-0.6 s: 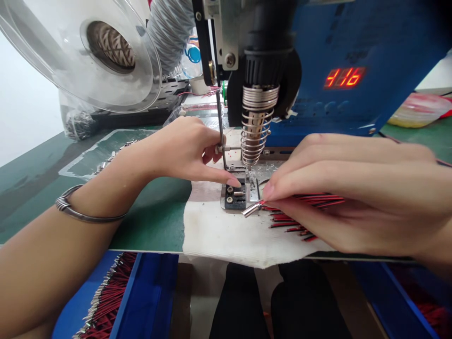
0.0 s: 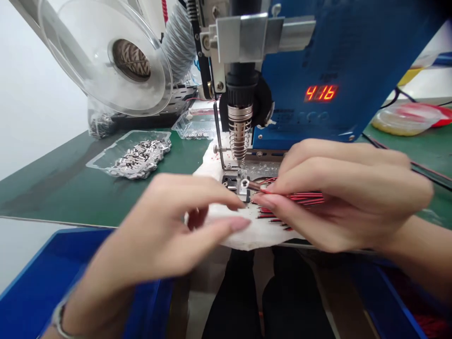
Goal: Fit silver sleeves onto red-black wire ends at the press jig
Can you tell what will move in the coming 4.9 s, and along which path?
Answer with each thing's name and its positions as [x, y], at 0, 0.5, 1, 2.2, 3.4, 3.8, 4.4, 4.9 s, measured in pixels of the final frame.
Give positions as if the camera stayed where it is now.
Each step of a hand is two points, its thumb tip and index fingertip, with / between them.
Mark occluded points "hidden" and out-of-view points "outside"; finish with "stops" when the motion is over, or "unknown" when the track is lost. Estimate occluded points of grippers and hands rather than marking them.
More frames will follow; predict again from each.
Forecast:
red-black wire with silver sleeve: [267, 191] [195, 172] [171, 163] [161, 173] stops
silver sleeve: hidden hidden hidden hidden hidden [207, 181] [220, 180] [231, 168]
left hand: [246, 218]/[243, 214] [212, 181]/[211, 193] [183, 173]/[157, 178] [148, 157]/[140, 158] [200, 187]/[202, 200] [215, 183]/[210, 186] [225, 189]/[226, 182] [239, 179]/[223, 189]
right hand: [257, 194]/[277, 209] [253, 202]/[255, 190] [287, 171]/[277, 178] [292, 185]/[294, 186] [249, 175]/[253, 186] [243, 177]/[247, 183] stops

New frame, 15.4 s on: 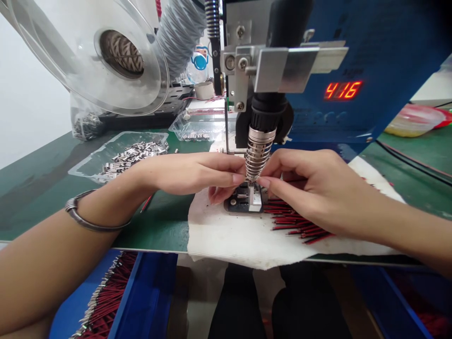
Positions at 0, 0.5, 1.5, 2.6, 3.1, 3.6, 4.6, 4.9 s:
red-black wire: [259, 179] [258, 178] [264, 181] [272, 183] [270, 187] [272, 185] [269, 181] [268, 181]
left hand: [250, 182]/[230, 196] [250, 181]/[227, 198] [249, 186]/[230, 197] [256, 188]/[223, 202] [264, 194]/[217, 208] [264, 191]/[216, 206] [254, 193]/[219, 200] [253, 193]/[220, 201]
right hand: [258, 179]/[264, 190] [258, 179]/[262, 190] [264, 181]/[261, 188] [266, 179]/[268, 192] [268, 184]/[270, 194] [266, 181]/[267, 192] stops

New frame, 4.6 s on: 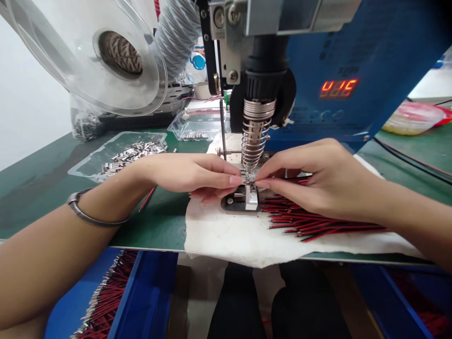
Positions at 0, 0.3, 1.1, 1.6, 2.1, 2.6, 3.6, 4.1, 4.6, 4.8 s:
left hand: [250, 192]/[215, 199] [249, 191]/[216, 200] [250, 191]/[217, 200] [250, 188]/[218, 199] [246, 182]/[213, 195] [243, 191]/[199, 189] [240, 185]/[210, 167] stops

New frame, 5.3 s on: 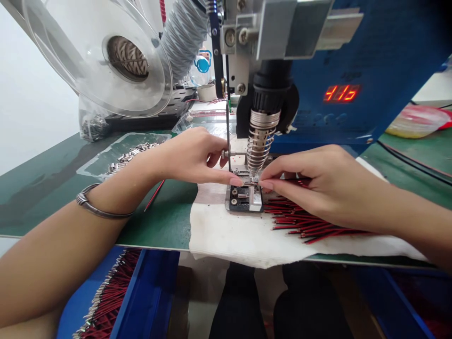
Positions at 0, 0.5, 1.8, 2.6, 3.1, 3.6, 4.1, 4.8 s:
red-black wire: [267, 180] [267, 181] [269, 183] [267, 192] stops
silver sleeve: [249, 184] [249, 185] [249, 184] [251, 196] stops
right hand: [264, 183]/[259, 194] [266, 182]/[258, 192] [270, 180]/[264, 190] [275, 185]/[277, 204] [277, 179]/[278, 204] [275, 180]/[278, 201] [270, 185]/[279, 199] [270, 187]/[276, 200]

